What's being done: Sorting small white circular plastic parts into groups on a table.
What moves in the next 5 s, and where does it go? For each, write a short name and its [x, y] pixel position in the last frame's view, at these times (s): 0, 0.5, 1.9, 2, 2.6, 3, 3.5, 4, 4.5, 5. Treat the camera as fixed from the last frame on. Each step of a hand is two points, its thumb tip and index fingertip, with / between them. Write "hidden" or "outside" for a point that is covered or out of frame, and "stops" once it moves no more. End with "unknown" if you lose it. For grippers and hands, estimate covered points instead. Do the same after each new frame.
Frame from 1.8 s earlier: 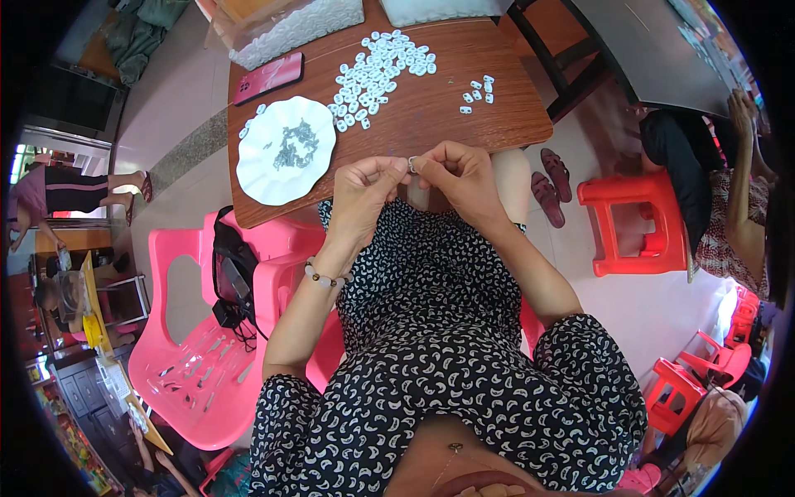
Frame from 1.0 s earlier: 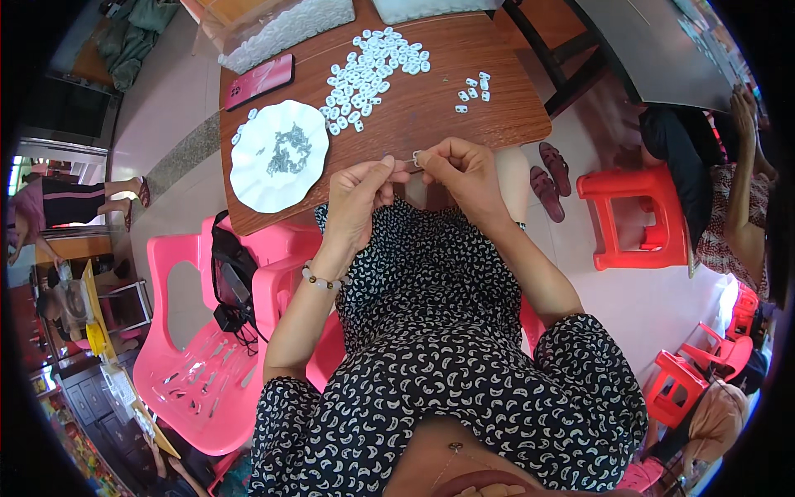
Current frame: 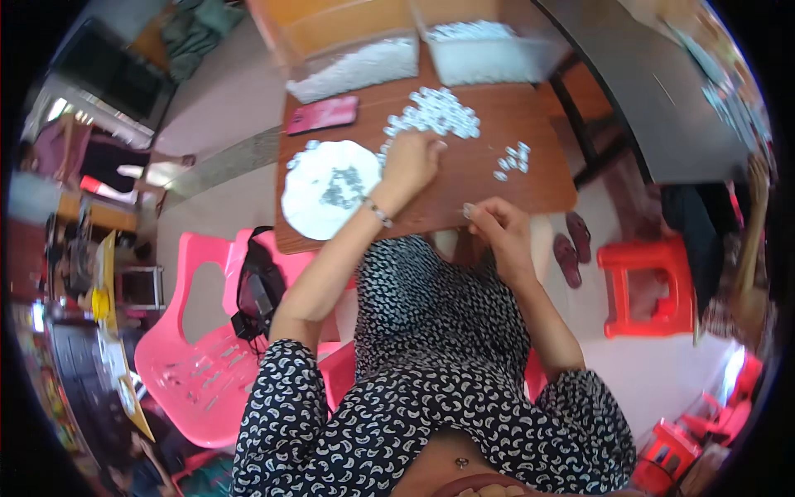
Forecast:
small white plastic insert: [468, 211] [460, 220] [455, 222] [456, 221] [467, 216] [466, 218] [464, 220] [462, 222] [460, 222] [455, 223]
white oval plastic shell: [434, 162] [440, 179] [413, 191] [414, 190] [443, 215] [445, 216] [446, 218] stops
left hand: [440, 146]/[436, 143] [438, 177]/[441, 180] [409, 191]/[415, 182] [407, 192]/[414, 183] [432, 218]/[440, 207] [435, 221]/[441, 209] [443, 224]/[442, 209] [434, 221]/[443, 212] [436, 223]/[444, 215] [437, 228]/[443, 217]
right hand: [472, 210]/[472, 219] [466, 217]/[464, 226] [460, 219]/[459, 226] [460, 220]/[458, 227] [472, 216]/[469, 220] [471, 218]/[469, 223] [470, 219]/[468, 226] [466, 220]/[466, 226] [464, 222]/[465, 227] [458, 228]/[460, 230]

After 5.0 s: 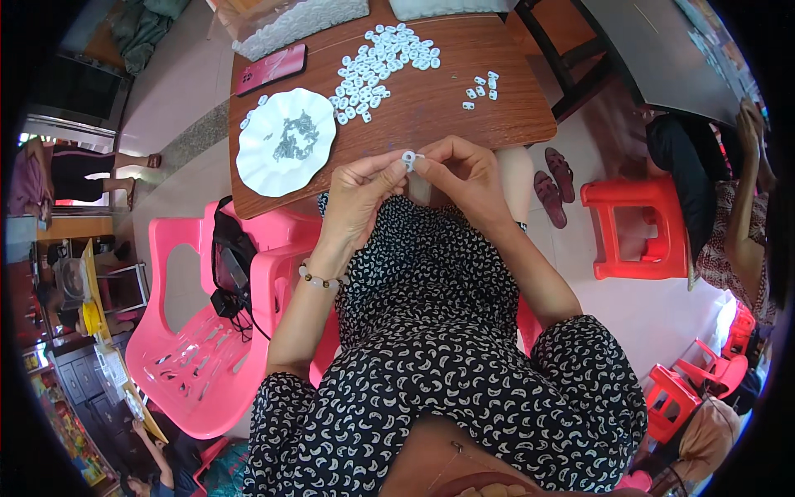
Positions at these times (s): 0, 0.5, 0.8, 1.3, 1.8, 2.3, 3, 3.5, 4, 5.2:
small white plastic insert: [417, 158] [422, 174] [422, 170] hidden hidden hidden hidden hidden hidden hidden
white oval plastic shell: [409, 159] [415, 173] [414, 171] [422, 179] [425, 170] [419, 162] [430, 133] hidden hidden [482, 142]
left hand: [398, 166]/[405, 154] [396, 171]/[411, 169] [395, 167]/[412, 172] [405, 172]/[416, 179] [410, 166]/[421, 173] [404, 166]/[416, 177] [281, 124]/[284, 113] [254, 118]/[251, 106] [262, 124]/[261, 115] [288, 140]/[298, 125]
right hand: [421, 163]/[425, 165] [421, 182]/[401, 151] [421, 180]/[402, 159] [420, 187]/[394, 159] [420, 176]/[401, 158] [422, 164]/[406, 154] [433, 128]/[419, 122] [283, 16]/outside [280, 15]/outside [476, 142]/[469, 131]

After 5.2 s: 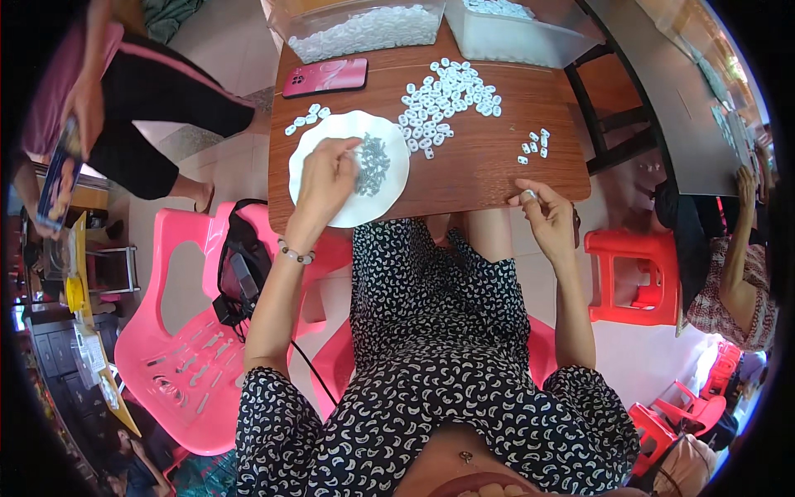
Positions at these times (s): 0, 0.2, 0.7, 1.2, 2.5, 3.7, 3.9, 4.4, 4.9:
white oval plastic shell: [529, 195] [551, 177] [559, 149] [545, 169] [533, 190] hidden hidden hidden hidden
left hand: [345, 159]/[357, 144] [321, 173]/[326, 158] [340, 163]/[345, 150] [343, 181]/[347, 173] [414, 210]/[419, 206] outside [418, 476]/[455, 464] [347, 205]/[341, 194] [355, 172]/[350, 168]
right hand: [525, 194]/[519, 182] [556, 172]/[550, 158] [559, 149]/[559, 135] [554, 163]/[536, 159] [543, 195]/[524, 178] [517, 7]/[510, 11] [474, 112]/[472, 113] [453, 133]/[453, 126] [462, 136]/[467, 130]

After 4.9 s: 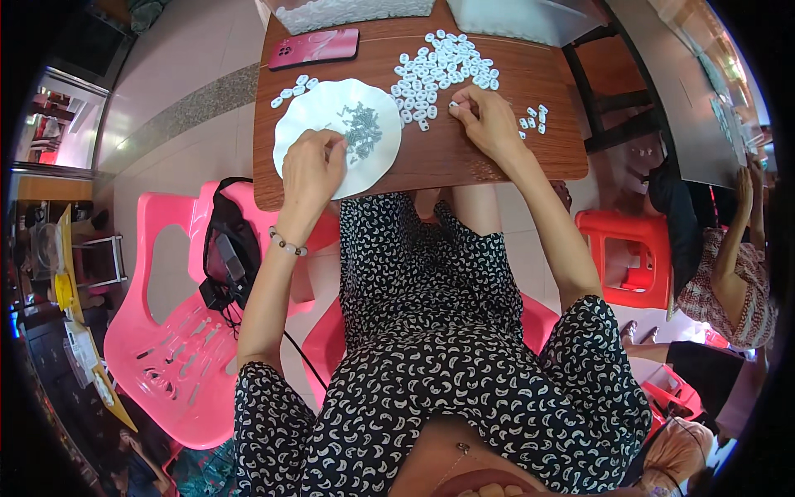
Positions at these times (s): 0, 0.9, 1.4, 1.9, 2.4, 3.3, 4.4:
small white plastic insert: [455, 106] [463, 132] [432, 123] [357, 132] [359, 126] [353, 135] [380, 131]
left hand: [344, 145]/[338, 141] [322, 125]/[319, 122] [324, 114]/[329, 128] [350, 128]/[359, 141] [356, 129]/[364, 138] [339, 130]/[345, 151] [360, 134]/[367, 138]
right hand: [456, 108]/[461, 103] [464, 136]/[468, 131] [433, 128]/[431, 120] [363, 138]/[363, 129] [367, 129]/[368, 125] [358, 138]/[362, 132] [386, 138]/[392, 130]

